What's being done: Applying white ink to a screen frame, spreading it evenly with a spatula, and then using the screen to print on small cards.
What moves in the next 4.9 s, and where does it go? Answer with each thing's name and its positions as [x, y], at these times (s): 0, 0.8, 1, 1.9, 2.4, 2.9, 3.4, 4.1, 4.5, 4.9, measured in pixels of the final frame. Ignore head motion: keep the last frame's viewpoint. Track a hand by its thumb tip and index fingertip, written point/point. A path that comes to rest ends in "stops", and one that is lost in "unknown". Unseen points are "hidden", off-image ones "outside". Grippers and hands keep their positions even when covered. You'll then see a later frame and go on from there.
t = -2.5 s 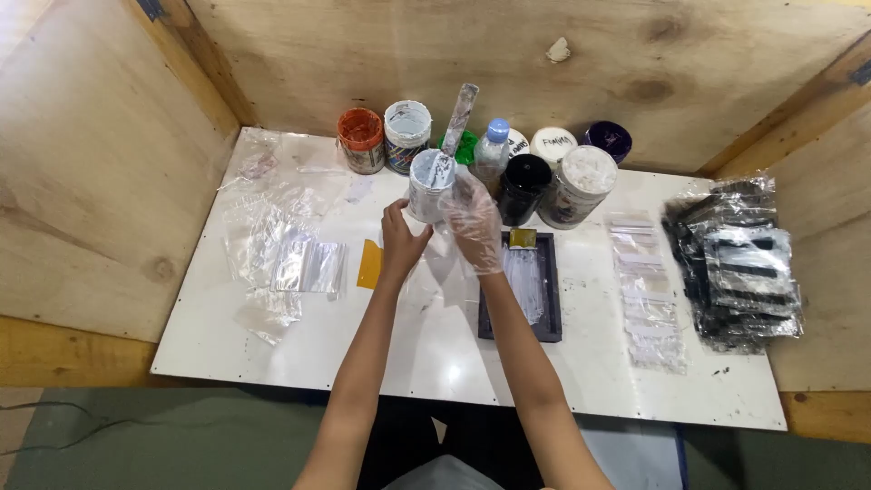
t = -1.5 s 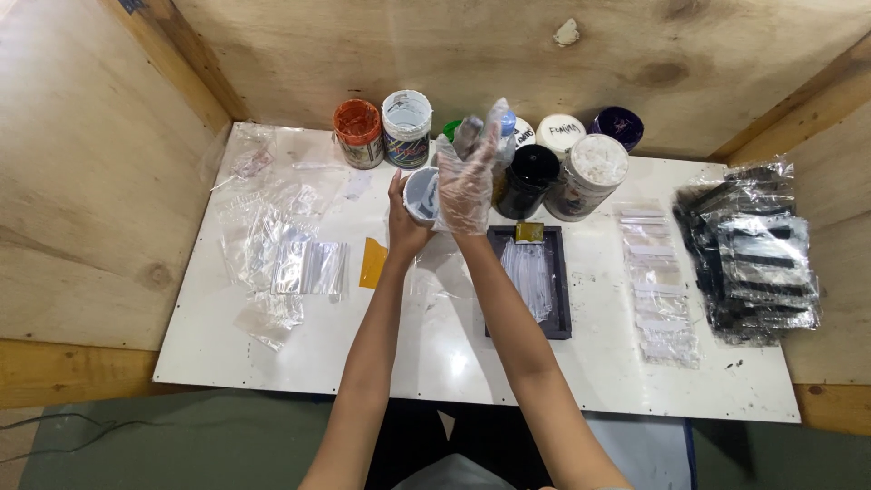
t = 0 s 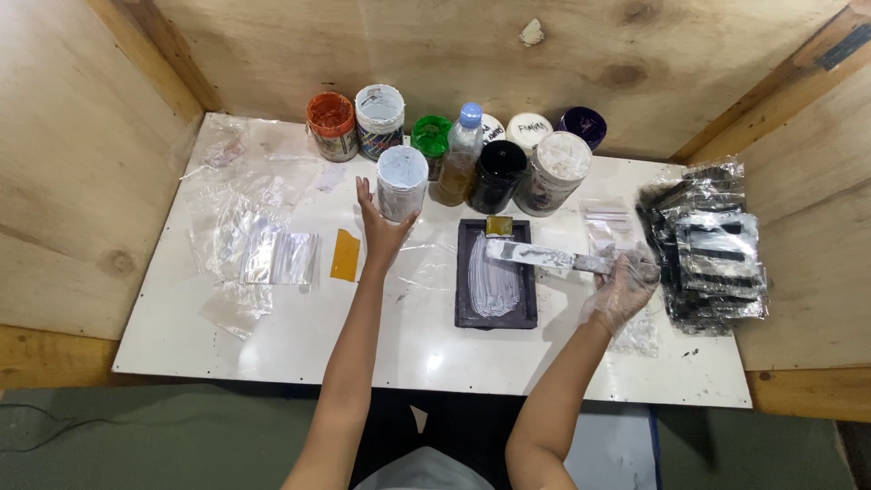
long metal spatula: [565, 259] [574, 258] [568, 241] [421, 143] [416, 132] [415, 119] stops
left hand: [417, 212]/[356, 176] [408, 221]/[351, 192] [410, 225]/[352, 195] [424, 253]/[376, 218] [419, 252]/[368, 219] [436, 267]/[403, 228] [471, 278]/[467, 248] [540, 307]/[518, 274] [540, 293]/[540, 291] [542, 310]/[544, 308]
right hand: [624, 248]/[648, 256] [639, 258]/[664, 268] [640, 246]/[667, 258] [420, 107]/[446, 78] [406, 99]/[427, 82] [426, 202]/[456, 161] [491, 225]/[496, 211] [547, 206]/[543, 191] [571, 223]/[547, 193] [587, 235]/[571, 228]

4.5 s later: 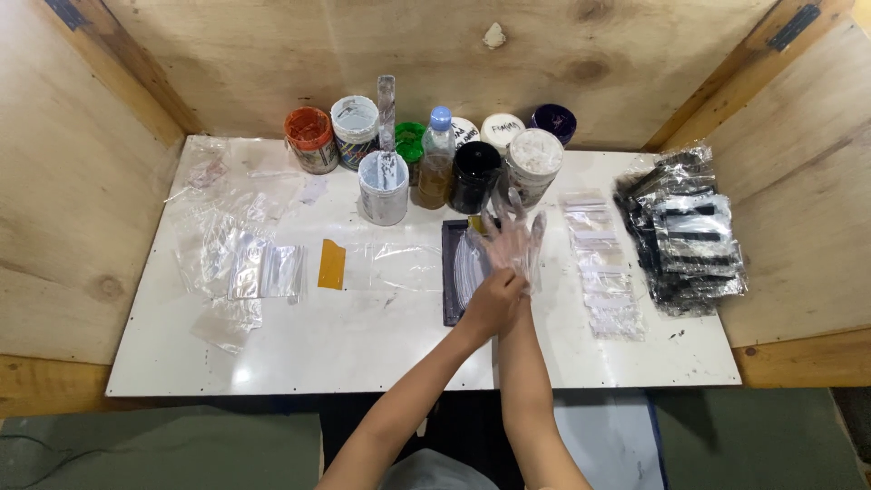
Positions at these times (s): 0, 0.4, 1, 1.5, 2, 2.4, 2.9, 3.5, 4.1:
small yellow squeegee: [476, 225] [476, 225] [476, 225] [476, 225] [475, 225] [473, 234] [472, 257] [478, 270] [477, 278]
left hand: [521, 288]/[522, 286] [524, 304]/[525, 302] [497, 291]/[497, 291] [497, 305]/[495, 309] [450, 277]/[454, 260] [451, 287]/[448, 247] [452, 297]/[446, 246] stops
right hand: [544, 217]/[519, 190] [561, 227]/[544, 221] [568, 230]/[554, 202] [505, 200]/[531, 195] [479, 218]/[482, 211] [477, 237]/[473, 230] [479, 262]/[474, 257] [483, 275]/[477, 271] [481, 272]/[471, 274]

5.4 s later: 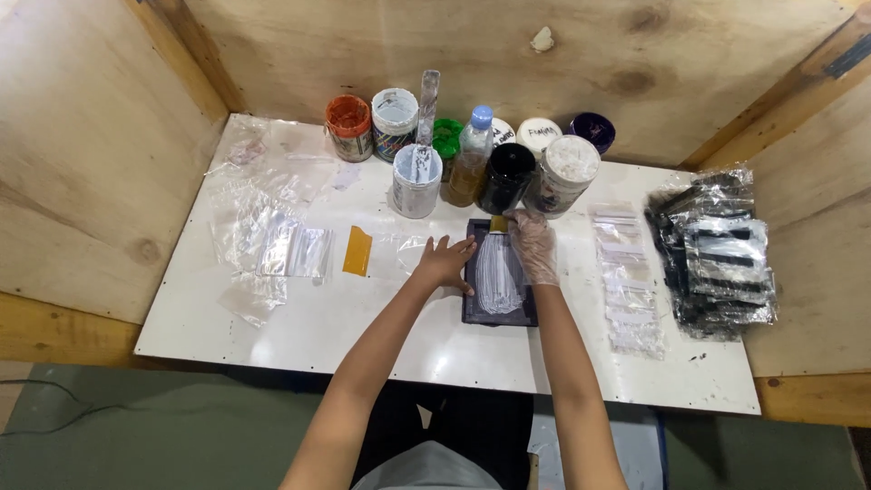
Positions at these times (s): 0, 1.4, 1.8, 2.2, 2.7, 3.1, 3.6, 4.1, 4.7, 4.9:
dark screen printing frame: [499, 274] [504, 272] [503, 272] [504, 271] [510, 269] [531, 262] [570, 263] [486, 275] [467, 266] [464, 264]
small yellow squeegee: [499, 225] [528, 218] stops
left hand: [476, 297]/[474, 247] [421, 262]/[405, 238] [419, 260]/[408, 238] [411, 261]/[410, 240] [407, 264]/[411, 240] stops
right hand: [509, 221]/[506, 212] [529, 273]/[540, 268] [531, 272]/[540, 268] [532, 270]/[540, 268] [537, 271]/[542, 266] [558, 271]/[564, 265] [602, 282]/[610, 277] [512, 278]/[523, 273] [499, 265]/[509, 258] [494, 264]/[504, 261]

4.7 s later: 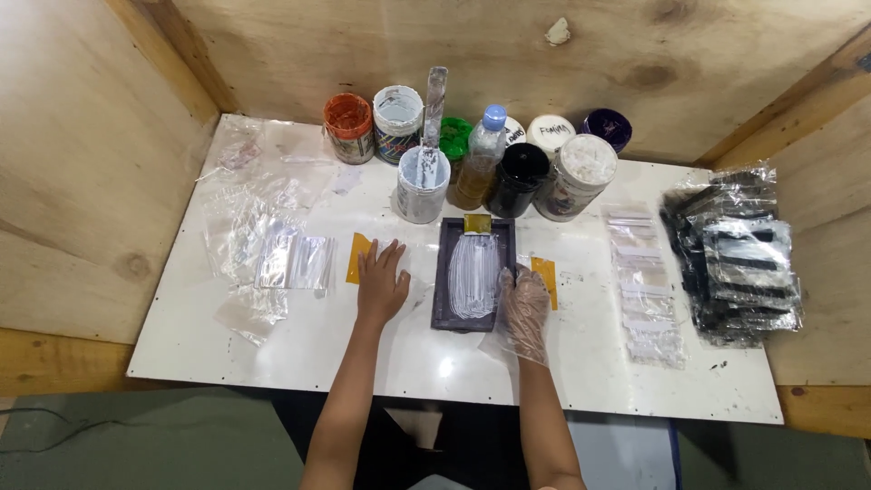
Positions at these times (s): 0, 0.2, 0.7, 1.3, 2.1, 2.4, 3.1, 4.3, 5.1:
small yellow squeegee: [478, 223] [478, 223] [478, 223] [480, 238] [465, 298] [469, 255] [463, 277] [458, 316] [454, 317]
left hand: [405, 273]/[405, 249] [404, 272]/[406, 248] [426, 280]/[429, 250] [438, 292]/[442, 252] [427, 291]/[437, 253] [427, 284]/[437, 253] [424, 283]/[435, 257] [427, 289]/[438, 254] [429, 292]/[439, 256]
right hand: [507, 274]/[517, 265] [502, 273]/[512, 269] [496, 247]/[503, 232] [477, 243]/[475, 233] [476, 305]/[471, 296] [476, 262]/[474, 253] [471, 280]/[473, 273] [468, 318]/[468, 310] [463, 317]/[462, 311]

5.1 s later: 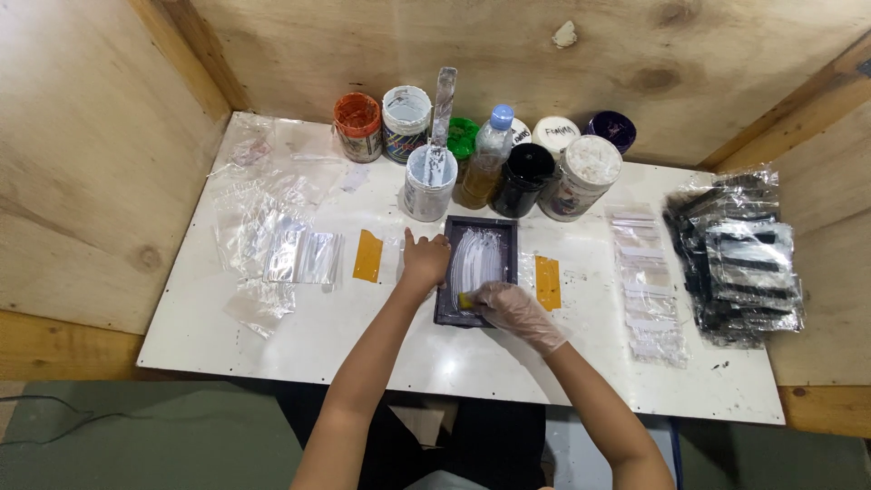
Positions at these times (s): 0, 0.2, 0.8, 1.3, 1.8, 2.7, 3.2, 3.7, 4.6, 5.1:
small yellow squeegee: [467, 299] [473, 289] [470, 272] [483, 257] [472, 283] [477, 302] [478, 289] [481, 245] [493, 221] [493, 221]
left hand: [436, 286]/[445, 251] [435, 285]/[444, 251] [436, 285]/[444, 252] [436, 287]/[443, 253] [439, 288]/[445, 253] [439, 287]/[445, 251] [439, 287]/[446, 251] [438, 288]/[444, 251] [445, 286]/[449, 247] [439, 268]/[433, 241]
right hand: [470, 310]/[469, 304] [473, 301]/[472, 298] [474, 289]/[468, 284] [479, 270]/[476, 270] [478, 296]/[474, 293] [484, 319]/[477, 308] [487, 302]/[482, 296] [480, 262]/[477, 249] [505, 291]/[524, 273] [511, 287]/[522, 277]

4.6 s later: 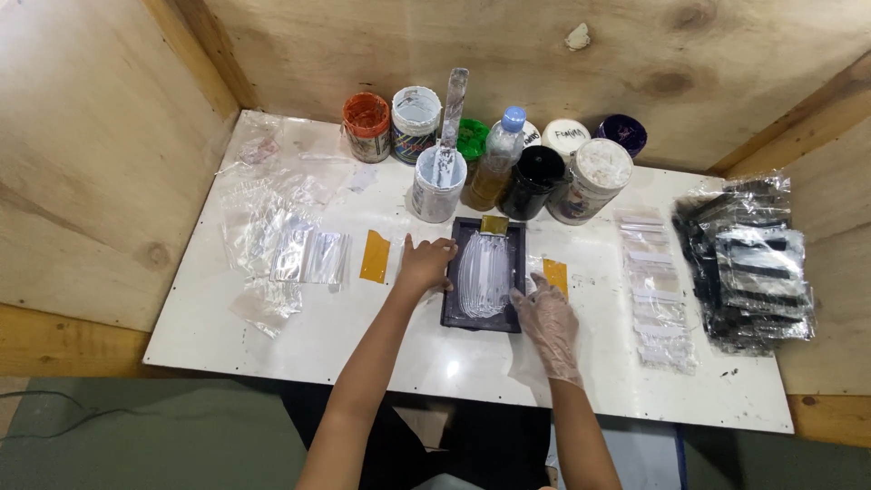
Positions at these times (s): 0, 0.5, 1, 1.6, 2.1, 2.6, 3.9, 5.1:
dark screen printing frame: [485, 274] [487, 275] [493, 270] [546, 285] [456, 278] [446, 268] stops
small yellow squeegee: [494, 226] [494, 226] [494, 226] [494, 226] [494, 226] [494, 226] [446, 238] [448, 290]
left hand: [451, 289]/[455, 250] [445, 272]/[439, 244] [447, 272]/[440, 248] [431, 267]/[431, 247] [421, 256]/[422, 250] [410, 251]/[413, 247] [413, 259]/[414, 249] [413, 260]/[415, 250]
right hand: [511, 296]/[531, 278] [517, 291]/[528, 281] [522, 290]/[530, 283] [575, 307]/[586, 300] [489, 290]/[499, 280] [477, 281]/[488, 272] [454, 246]/[449, 237] [462, 302]/[459, 297]

